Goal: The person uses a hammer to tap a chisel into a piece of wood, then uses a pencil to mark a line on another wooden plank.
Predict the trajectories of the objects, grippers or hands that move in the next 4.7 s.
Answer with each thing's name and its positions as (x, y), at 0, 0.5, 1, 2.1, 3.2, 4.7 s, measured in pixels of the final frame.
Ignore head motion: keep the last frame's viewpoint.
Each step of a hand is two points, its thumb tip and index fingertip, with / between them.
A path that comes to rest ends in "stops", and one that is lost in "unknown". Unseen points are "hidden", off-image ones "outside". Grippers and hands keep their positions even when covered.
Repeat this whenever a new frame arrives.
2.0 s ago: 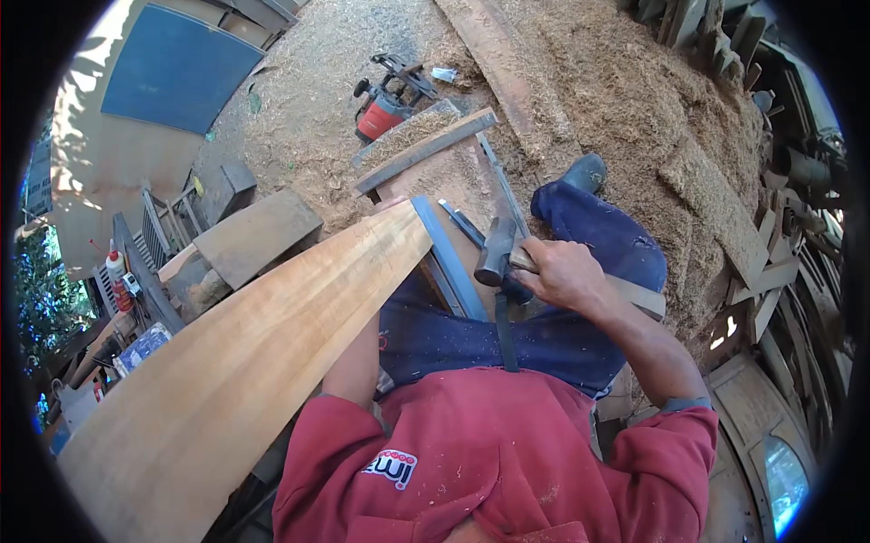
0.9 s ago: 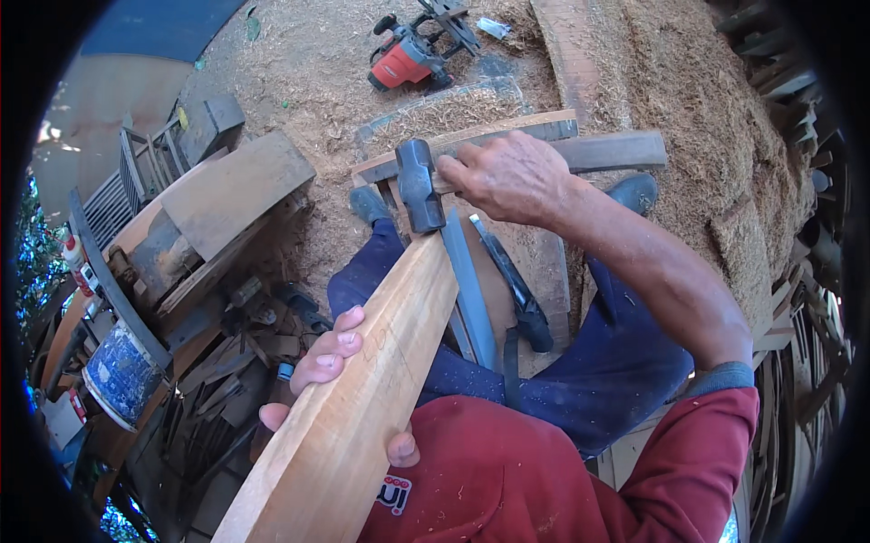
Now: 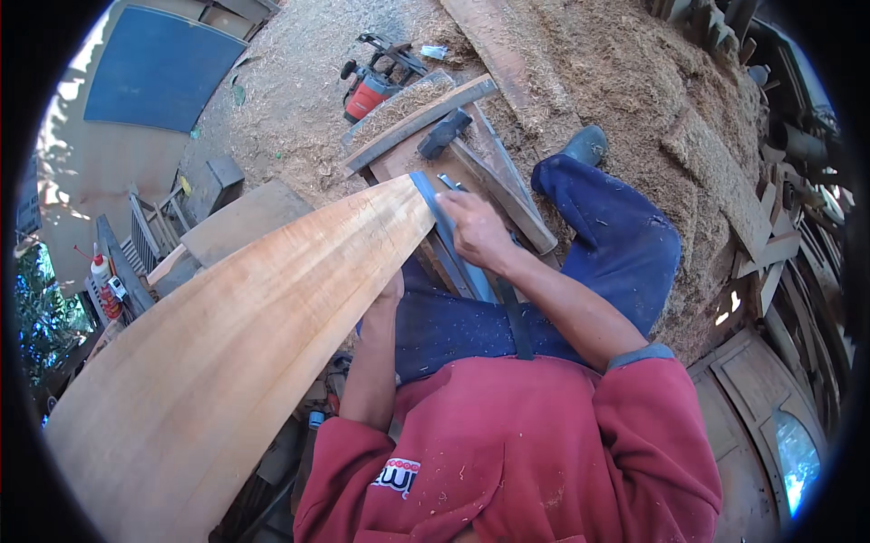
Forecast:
long pale wooden plank: (265, 319) (228, 275) (227, 265) (98, 472) hidden (629, 132)
blue-grey slotted wood piece: (457, 258) (443, 235) (447, 257) (447, 257) (447, 257) (441, 231)
left hand: (352, 243)/(351, 203) (392, 225)/(410, 198) (379, 228)/(401, 194) unknown
right hand: (459, 217)/(444, 190) (450, 239)/(438, 201) (433, 199)/(417, 166) (322, 402)/(225, 225) unknown

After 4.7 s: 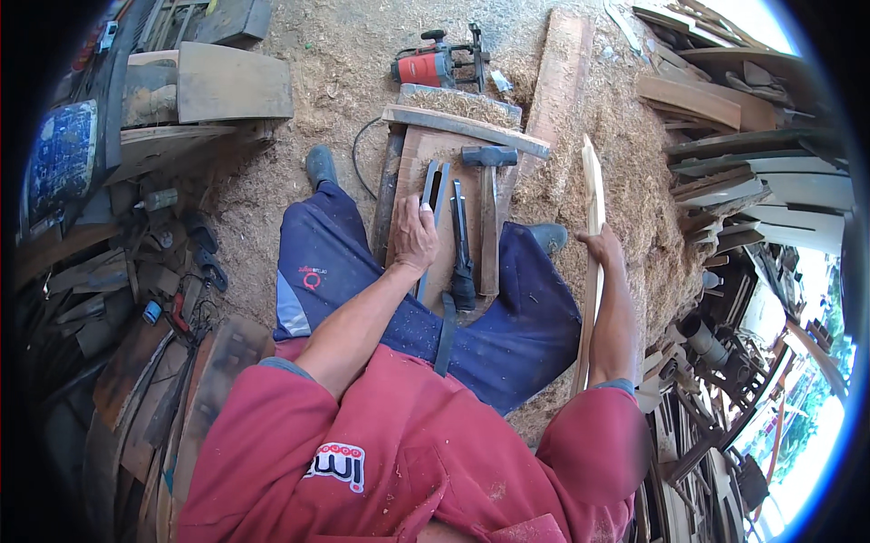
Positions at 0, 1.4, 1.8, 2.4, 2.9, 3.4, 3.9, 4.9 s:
long pale wooden plank: (594, 251) (552, 198) (545, 216) stops
blue-grey slotted wood piece: (430, 224) (430, 217) (428, 215) (428, 229) (423, 220) (427, 227) (427, 194) (427, 194)
flat black chisel blade: (462, 228) (462, 228) (462, 228) (463, 233) (449, 223) (443, 219) stops
left hand: (425, 204)/(420, 197) (421, 213)/(413, 205) (423, 214)/(420, 204) (401, 211)/(413, 208) (401, 215)/(408, 212) (405, 220)/(407, 210) (432, 218)/(447, 230) (435, 221)/(451, 224)
right hand: (580, 234)/(603, 224) (546, 213)/(571, 203) (518, 227)/(522, 221) (457, 259)/(471, 254) (453, 250)/(459, 249) (446, 239)/(455, 240) (429, 265)/(443, 252) (422, 305)/(452, 250)

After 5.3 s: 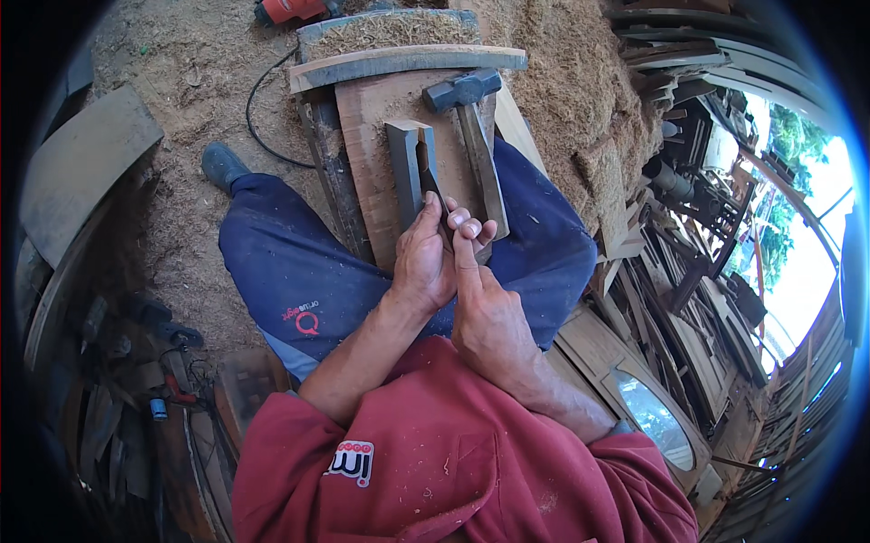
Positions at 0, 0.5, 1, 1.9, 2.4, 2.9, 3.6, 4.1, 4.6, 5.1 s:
flat black chisel blade: (439, 206) (439, 210) (441, 199) (438, 184) (438, 181) (430, 183) (433, 167) (421, 153) (437, 198) (432, 183)
left hand: (426, 196)/(449, 205) (430, 211)/(456, 220) (430, 196)/(454, 209) (429, 194)/(458, 206) (431, 188)/(461, 202) (428, 198)/(461, 210) (437, 172)/(486, 186) (424, 177)/(484, 195) (437, 217)/(501, 243) (426, 195)/(487, 219)
right hand: (463, 305)/(472, 229) (468, 318)/(472, 248) (467, 305)/(472, 231) (466, 304)/(475, 226) (466, 295)/(474, 218) (473, 296)/(475, 228) (475, 241)/(483, 191) (457, 242)/(470, 202) (467, 289)/(477, 248) (459, 262)/(467, 211)

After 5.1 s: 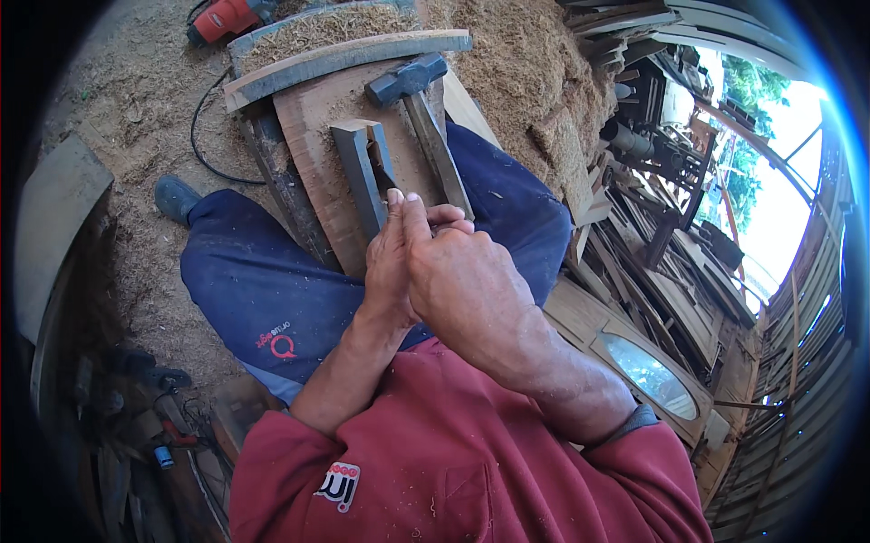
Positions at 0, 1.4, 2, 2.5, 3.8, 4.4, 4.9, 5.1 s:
flat black chisel blade: (385, 182) (393, 211) (387, 181) (386, 191) (385, 179) (380, 151) (381, 162) (374, 151)
left hand: (381, 195)/(448, 210) (393, 226)/(456, 257) (379, 200)/(453, 219) (380, 215)/(456, 231) (384, 200)/(463, 230) (365, 168)/(436, 157) (383, 185)/(465, 192) (374, 183)/(440, 177)
right hand: (426, 261)/(427, 205) (430, 312)/(432, 246) (426, 270)/(424, 212) (422, 276)/(426, 227) (430, 281)/(428, 212) (409, 210)/(417, 198) (434, 253)/(432, 187) (411, 204)/(417, 175)

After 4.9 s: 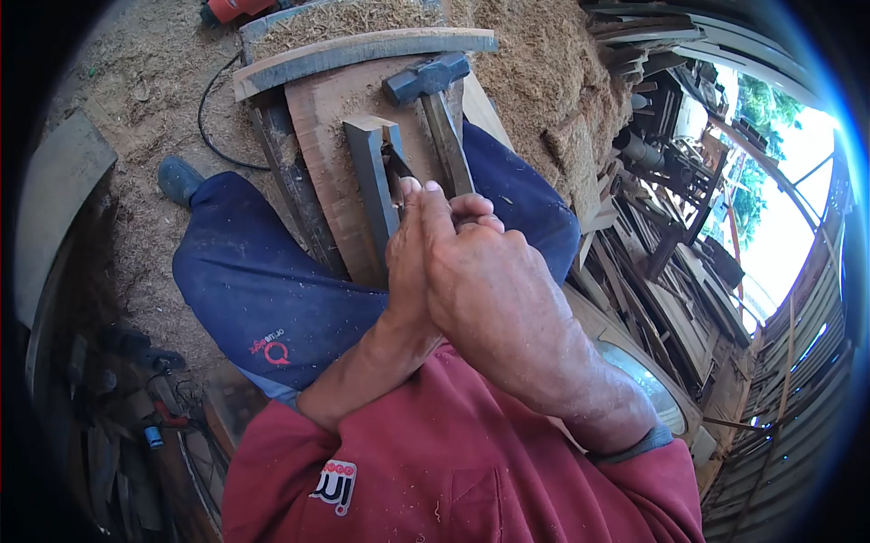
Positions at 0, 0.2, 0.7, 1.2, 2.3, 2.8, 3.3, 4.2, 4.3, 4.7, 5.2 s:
flat black chisel blade: (398, 166) (391, 153) (388, 159) (424, 192) (396, 176) (399, 176) (395, 171) (390, 162) (391, 164) (401, 191) (394, 181)
left hand: (397, 189)/(482, 204) (388, 184)/(457, 185) (395, 187)/(466, 197) (419, 214)/(502, 246) (390, 214)/(452, 236) (391, 203)/(463, 223) (408, 159)/(447, 143) (386, 198)/(445, 212) (389, 196)/(446, 213) (445, 250)/(473, 273) (398, 230)/(444, 246)
right hand: (445, 265)/(449, 196) (426, 212)/(434, 182) (428, 236)/(431, 190) (474, 290)/(474, 223) (422, 268)/(433, 212) (435, 256)/(446, 217) (416, 216)/(418, 204) (412, 242)/(423, 218) (411, 240)/(424, 215) (437, 291)/(447, 239) (421, 265)/(432, 235)

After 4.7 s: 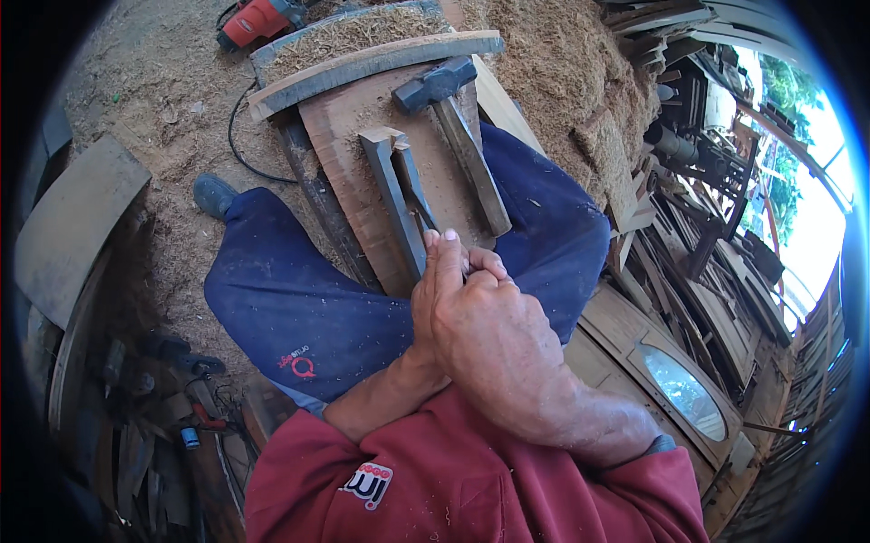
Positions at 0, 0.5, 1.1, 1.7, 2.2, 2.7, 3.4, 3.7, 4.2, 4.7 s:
long pale wooden plank: (507, 111) (507, 111) (507, 111) (507, 111) (507, 111) (507, 111) (507, 101) (484, 91) (611, 68) hidden
blue-grey slotted wood piece: (400, 201) (400, 201) (400, 201) (400, 201) (400, 201) (400, 201) (413, 213) (399, 212) (410, 211) (445, 276)
flat black chisel blade: (415, 197) (407, 187) (415, 184) (410, 184) (411, 175) (448, 196) (433, 197) stops
left hand: (463, 253)/(494, 275) (416, 235)/(463, 249) (424, 230)/(470, 243) (449, 248)/(475, 255) (417, 204)/(469, 200) (388, 227)/(381, 210) (398, 202)/(363, 189) (395, 213)/(365, 198) (388, 187)/(365, 172) (341, 217)/(315, 178)
right hand: (456, 294)/(465, 242) (439, 269)/(450, 238) (443, 261)/(464, 239) (447, 281)/(457, 239) (443, 229)/(453, 219) (475, 250)/(479, 220) (501, 120)/(522, 101) (473, 117)/(502, 87) (601, 92)/(607, 65) unknown

